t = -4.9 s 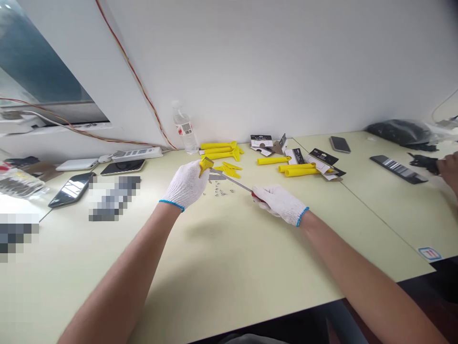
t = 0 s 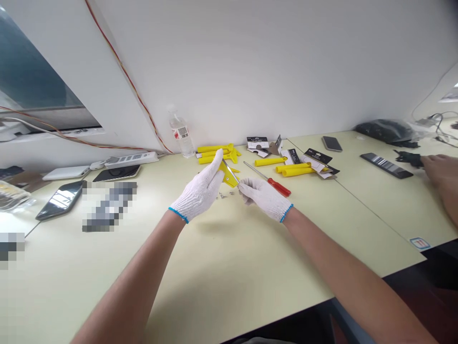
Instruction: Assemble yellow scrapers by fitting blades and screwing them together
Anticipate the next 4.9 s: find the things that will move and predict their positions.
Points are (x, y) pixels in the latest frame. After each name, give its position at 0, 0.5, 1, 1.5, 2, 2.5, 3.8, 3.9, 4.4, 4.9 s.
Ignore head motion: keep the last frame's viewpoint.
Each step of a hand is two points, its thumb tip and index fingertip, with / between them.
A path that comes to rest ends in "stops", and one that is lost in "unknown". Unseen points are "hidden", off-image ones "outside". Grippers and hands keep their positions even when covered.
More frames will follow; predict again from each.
yellow scraper with blade: (223, 173) (224, 176) (228, 182) (214, 211) (233, 187) (235, 187) (220, 175) (217, 173) (216, 175) (235, 181)
left hand: (219, 175)/(219, 154) (223, 177)/(225, 159) (227, 188)/(230, 168) (228, 197)/(223, 203) (228, 193)/(226, 199) (232, 189)/(225, 198) (224, 181)/(222, 184) (221, 179)/(218, 183) (224, 178)/(221, 176) (239, 188)/(233, 190)
right hand: (238, 185)/(240, 196) (246, 191)/(252, 196) (241, 189)/(238, 193) (236, 199)/(239, 205) (242, 197)/(244, 203) (243, 192)/(241, 196) (251, 189)/(253, 190) (253, 194)/(255, 191) (379, 163)/(373, 178) (241, 189)/(239, 188)

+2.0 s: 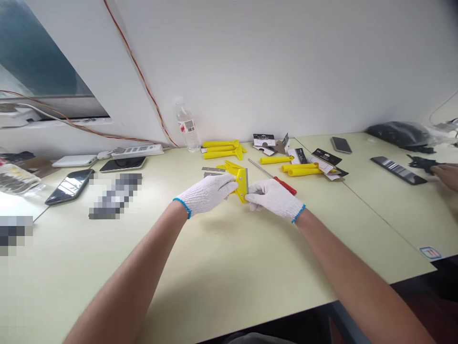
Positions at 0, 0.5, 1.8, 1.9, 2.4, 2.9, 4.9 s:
yellow scraper with blade: (238, 183) (240, 183) (226, 171) (222, 168) (221, 170) (240, 177) (218, 193)
left hand: (233, 189)/(230, 195) (237, 185)/(230, 194) (229, 176)/(227, 179) (226, 175)/(223, 178) (230, 174)/(227, 172) (244, 185)/(238, 186) (236, 180)/(236, 180)
right hand: (247, 194)/(249, 200) (248, 189)/(245, 193) (256, 187)/(258, 188) (258, 191)/(260, 189) (393, 167)/(385, 182) (247, 185)/(244, 185) (432, 160)/(441, 173)

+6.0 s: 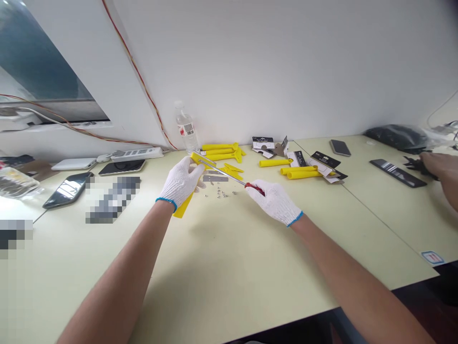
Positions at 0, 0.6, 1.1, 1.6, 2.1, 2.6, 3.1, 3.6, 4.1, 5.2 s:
yellow scraper with blade: (191, 177) (199, 161) (201, 165) (200, 166) (198, 164) (199, 166) stops
red-handled screwdriver: (247, 185) (247, 186) (246, 193) (244, 192) stops
right hand: (247, 188)/(249, 194) (248, 192)/(252, 199) (247, 195)/(247, 203) (245, 195)/(247, 199) (240, 197)/(242, 199) (243, 197)/(244, 201) (375, 178)/(343, 191) (241, 196)/(244, 202) (239, 198)/(239, 205) (239, 194)/(243, 199)

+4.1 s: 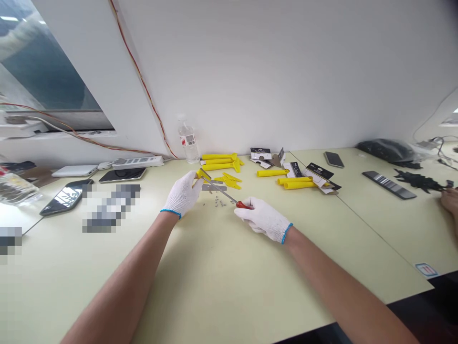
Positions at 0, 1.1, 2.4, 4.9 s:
right hand: (237, 207)/(237, 214) (238, 203)/(241, 208) (255, 192)/(255, 209) unknown

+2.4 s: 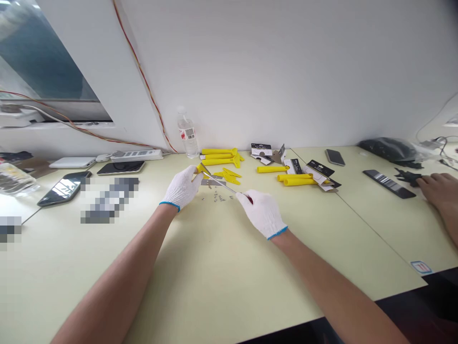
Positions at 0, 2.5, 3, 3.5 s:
yellow scraper with blade: (198, 170) (200, 171) (201, 172) (184, 181)
red-handled screwdriver: (241, 195) hidden hidden (264, 183)
left hand: (203, 175)/(200, 178) (202, 176)/(201, 175) (203, 176)/(202, 176) (195, 168)/(194, 163)

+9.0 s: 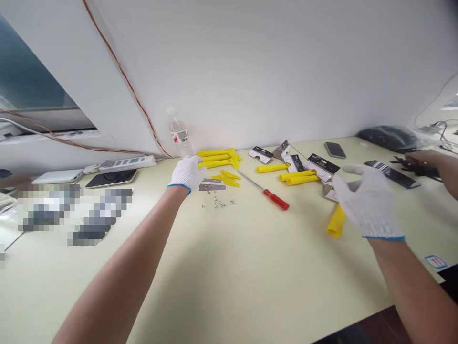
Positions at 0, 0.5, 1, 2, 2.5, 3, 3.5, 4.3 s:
yellow scraper handle: (217, 163) (223, 158) (204, 147) (184, 169) (206, 189) (220, 196) (230, 202) (226, 202)
yellow plastic clamp plate: (230, 182) (230, 182) (230, 182) (239, 179) (246, 176) (249, 200) (247, 202) (251, 202)
left hand: (206, 168)/(203, 163) (225, 168)/(220, 162) (204, 158)/(198, 150) (191, 175)/(192, 181) (209, 197)/(214, 192) (227, 205)/(227, 203) (232, 208)/(233, 210) (229, 206)/(228, 211)

